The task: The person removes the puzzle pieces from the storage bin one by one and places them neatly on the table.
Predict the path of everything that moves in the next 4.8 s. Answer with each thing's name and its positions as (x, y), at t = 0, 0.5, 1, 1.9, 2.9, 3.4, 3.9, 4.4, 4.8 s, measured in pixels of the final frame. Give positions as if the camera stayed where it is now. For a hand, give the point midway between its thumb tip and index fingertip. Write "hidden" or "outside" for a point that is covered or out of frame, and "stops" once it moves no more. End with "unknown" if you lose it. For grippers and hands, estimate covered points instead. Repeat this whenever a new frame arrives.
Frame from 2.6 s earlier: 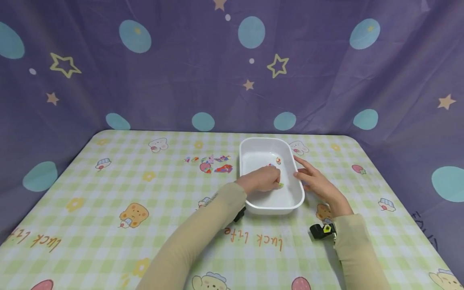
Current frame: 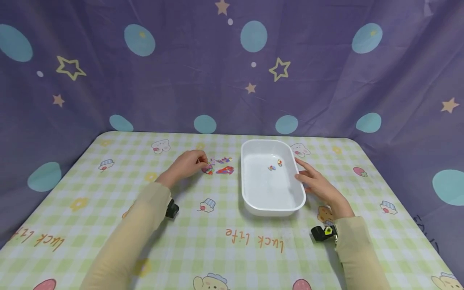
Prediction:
small yellow-green puzzle piece: (209, 167) (203, 171) (202, 172) hidden (197, 172) stops
left hand: (202, 165) (196, 172) (197, 172) (235, 162) (265, 168) (268, 172) stops

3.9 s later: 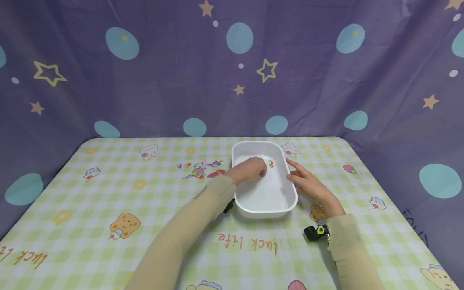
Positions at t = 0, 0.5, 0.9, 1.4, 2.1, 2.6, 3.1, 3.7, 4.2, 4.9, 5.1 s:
small blue-purple puzzle piece: (264, 171) (263, 173) (263, 174) (255, 165) (239, 163) (217, 163) (197, 165) (181, 171) (179, 175) hidden hidden
left hand: (255, 176) (256, 178) (258, 176) (251, 167) (235, 164) (214, 165) (192, 166) (176, 172) (175, 175) (185, 164) (194, 160)

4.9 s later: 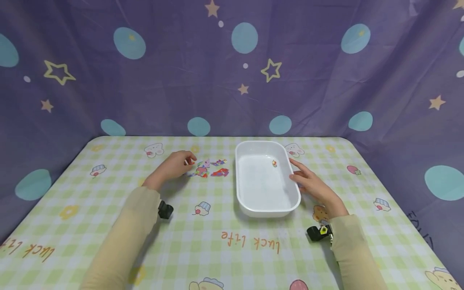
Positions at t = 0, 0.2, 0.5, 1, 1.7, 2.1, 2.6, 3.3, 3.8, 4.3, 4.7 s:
left hand: (189, 163) (198, 158) (215, 155) (243, 153) (267, 148) (272, 155) (267, 163) (263, 167) (261, 166) (262, 165) (263, 159)

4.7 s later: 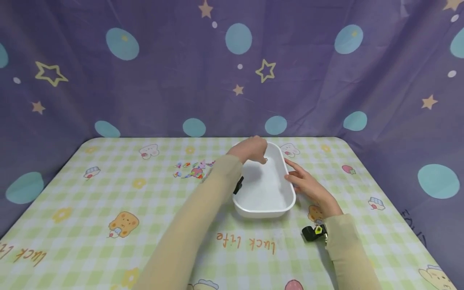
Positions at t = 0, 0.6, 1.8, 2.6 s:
small orange-red puzzle piece: (266, 160) (252, 155) (204, 162) (175, 172)
left hand: (258, 160) (243, 156) (196, 164) (166, 173)

